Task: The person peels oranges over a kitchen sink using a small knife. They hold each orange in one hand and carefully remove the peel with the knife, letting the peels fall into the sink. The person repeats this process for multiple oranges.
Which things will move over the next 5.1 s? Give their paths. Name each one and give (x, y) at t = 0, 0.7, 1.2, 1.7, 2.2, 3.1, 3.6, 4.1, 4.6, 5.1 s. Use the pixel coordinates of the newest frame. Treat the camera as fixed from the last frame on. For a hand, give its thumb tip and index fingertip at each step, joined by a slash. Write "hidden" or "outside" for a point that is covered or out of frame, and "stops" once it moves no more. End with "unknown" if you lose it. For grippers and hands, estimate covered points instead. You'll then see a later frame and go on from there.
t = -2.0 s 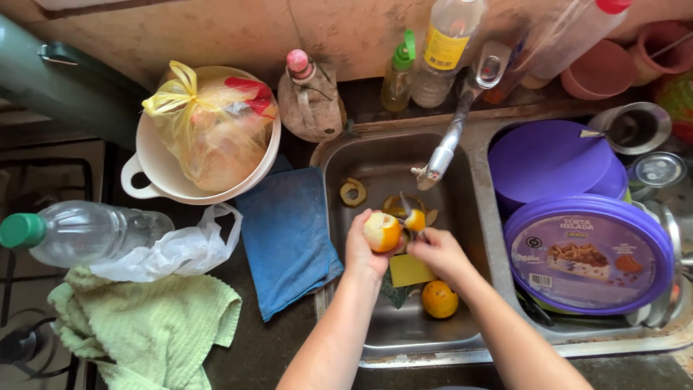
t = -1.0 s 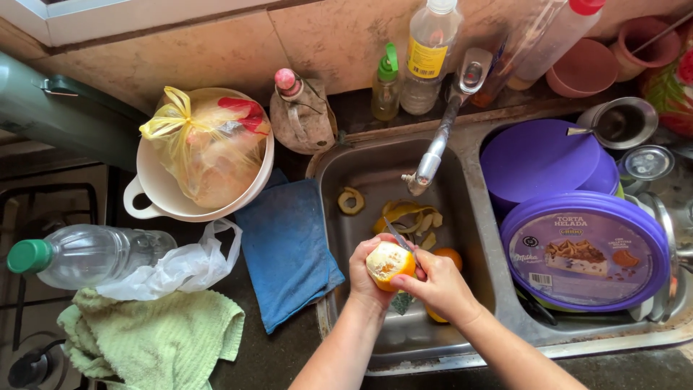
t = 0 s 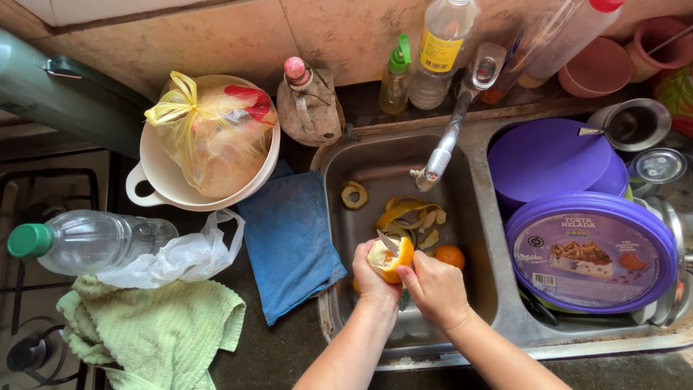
partly peeled orange: (389, 259) (392, 249) (394, 241) (377, 238) (384, 242) (399, 259) (395, 256) (391, 247) (384, 244) (371, 237)
small black-handled knife: (391, 245) (391, 246) (391, 239) (403, 234) (416, 229) (410, 233) (400, 235) (388, 236) (373, 249) (389, 241)
left hand: (370, 241)/(379, 247) (369, 233)/(378, 238) (374, 223)/(373, 234) (353, 218)/(372, 226) (370, 223)/(383, 226) (395, 233)/(399, 229) (388, 231)/(392, 230) (384, 227)/(389, 229) (374, 227)/(376, 234) (357, 222)/(365, 223)
right hand: (395, 270)/(418, 275) (396, 266)/(419, 270) (394, 262)/(416, 267) (399, 274)/(421, 286) (408, 237)/(418, 259) (389, 283)/(422, 268) (390, 273)/(423, 274) (389, 268)/(416, 266) (391, 262)/(408, 265) (397, 257)/(404, 291)

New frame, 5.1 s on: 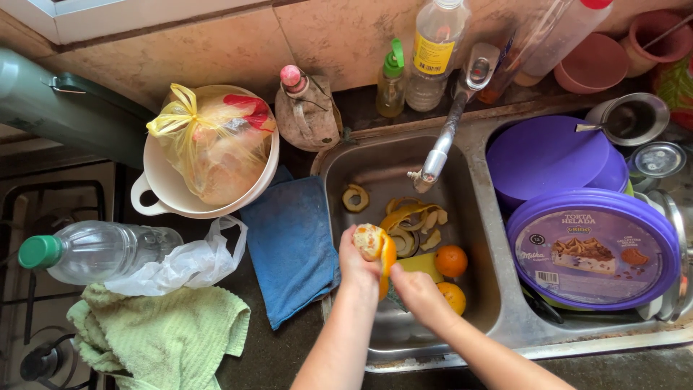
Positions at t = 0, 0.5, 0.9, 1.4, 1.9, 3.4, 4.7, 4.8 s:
partly peeled orange: (370, 242) (394, 260) (396, 265) (393, 257) (388, 249) (390, 255) stops
small black-handled knife: (388, 245) (405, 236) (400, 238) (391, 248) (383, 243) (388, 251) (394, 238) (392, 241)
left hand: (356, 226)/(364, 227) (388, 229)/(396, 235) (401, 238)/(402, 239) (389, 235)/(395, 236) (379, 232)/(385, 234) (374, 234)/(385, 242) (386, 236)/(396, 239) (385, 238)/(396, 239)
right hand: (397, 261)/(404, 295) (393, 283)/(425, 266) (392, 288)/(425, 268) (396, 272)/(422, 270) (392, 270)/(414, 263) (394, 274)/(417, 270) stops

